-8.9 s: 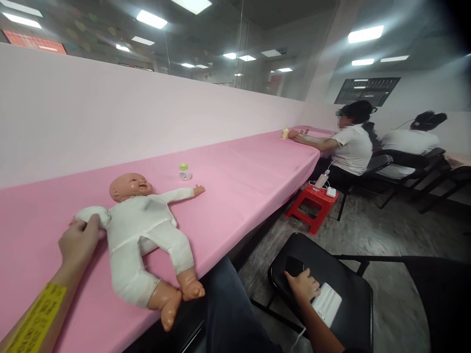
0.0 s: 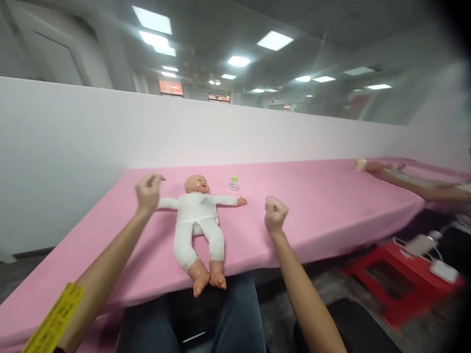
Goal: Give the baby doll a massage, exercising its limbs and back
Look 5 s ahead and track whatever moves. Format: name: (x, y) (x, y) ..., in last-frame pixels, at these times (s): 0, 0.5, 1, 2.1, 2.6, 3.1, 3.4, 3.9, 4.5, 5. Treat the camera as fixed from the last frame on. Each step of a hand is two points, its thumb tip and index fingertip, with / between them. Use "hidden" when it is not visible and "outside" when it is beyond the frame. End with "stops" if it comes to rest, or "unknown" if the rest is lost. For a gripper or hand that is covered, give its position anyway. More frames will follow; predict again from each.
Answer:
left hand: (167, 179)/(168, 184) (180, 207)/(182, 202) (182, 207)/(185, 203) (180, 208)/(177, 198) (180, 208)/(175, 196) (175, 202)/(168, 198) (168, 197)/(165, 202) (175, 198)/(177, 196) (165, 196)/(171, 198) (170, 198)/(174, 205)
right hand: (268, 200)/(268, 213) (214, 201)/(214, 196) (214, 202)/(215, 203) (221, 201)/(221, 200) (219, 203)/(221, 199) (223, 198)/(225, 205) (221, 195)/(221, 198) (218, 196)/(226, 186) (219, 194)/(221, 190) (222, 193)/(223, 195)

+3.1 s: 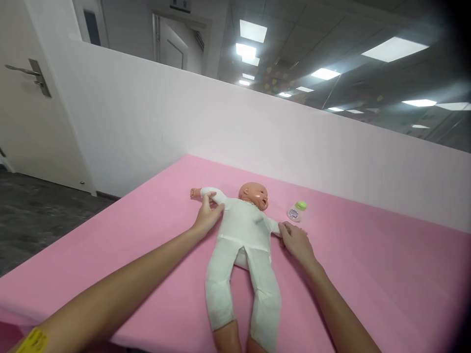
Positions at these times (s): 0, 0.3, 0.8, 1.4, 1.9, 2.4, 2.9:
left hand: (223, 203)/(216, 194) (219, 194)/(212, 198) (228, 200)/(229, 197) (215, 191)/(220, 196) (219, 196)/(220, 205) (233, 216)/(214, 225) (238, 251)/(232, 234)
right hand: (281, 223)/(279, 232) (282, 219)/(278, 221) (279, 218)/(290, 208) (281, 216)/(282, 211) (282, 216)/(282, 217) (283, 215)/(282, 216) (283, 216)/(286, 217)

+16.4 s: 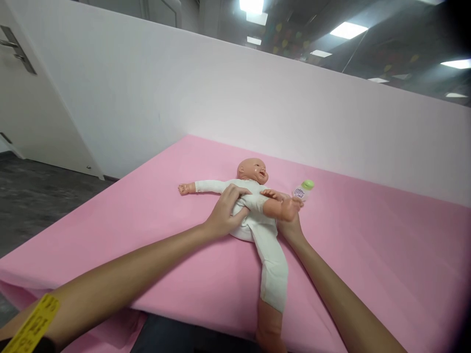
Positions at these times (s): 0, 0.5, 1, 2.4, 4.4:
left hand: (246, 207)/(252, 197) (242, 196)/(239, 189) (237, 198)/(245, 184) (243, 214)/(253, 200) (246, 212)/(254, 200)

